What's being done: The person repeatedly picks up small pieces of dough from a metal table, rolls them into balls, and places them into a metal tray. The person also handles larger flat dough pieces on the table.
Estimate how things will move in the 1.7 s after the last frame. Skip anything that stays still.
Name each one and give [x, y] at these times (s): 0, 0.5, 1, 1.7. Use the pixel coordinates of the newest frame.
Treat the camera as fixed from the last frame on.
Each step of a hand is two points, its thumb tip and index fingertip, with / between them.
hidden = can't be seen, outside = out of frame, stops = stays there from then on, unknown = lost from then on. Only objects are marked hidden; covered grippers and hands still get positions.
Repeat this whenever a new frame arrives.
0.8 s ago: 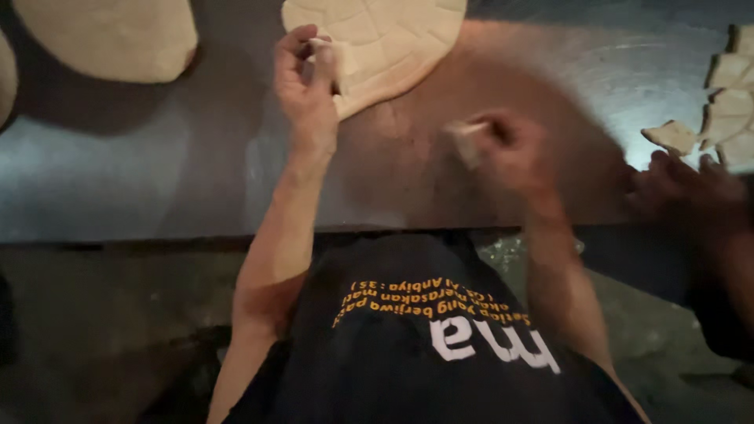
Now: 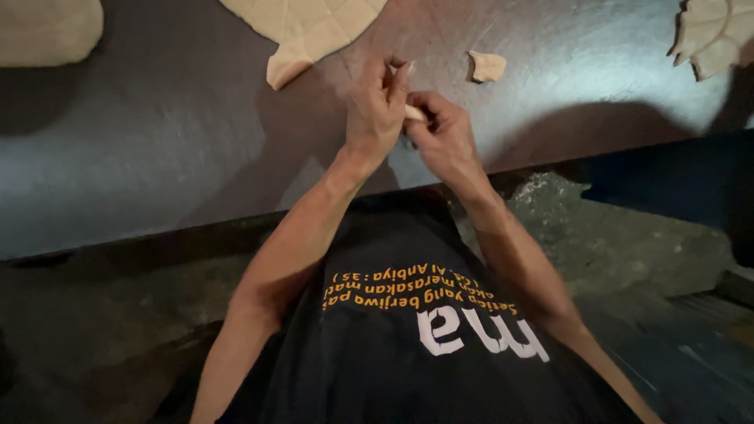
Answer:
left hand: [409, 69]/[401, 68] [367, 81]/[365, 63] [379, 114]/[392, 100] [333, 133]/[338, 116]
right hand: [407, 116]/[402, 101] [434, 79]/[436, 65] [433, 95]/[430, 93] [474, 104]/[473, 101]

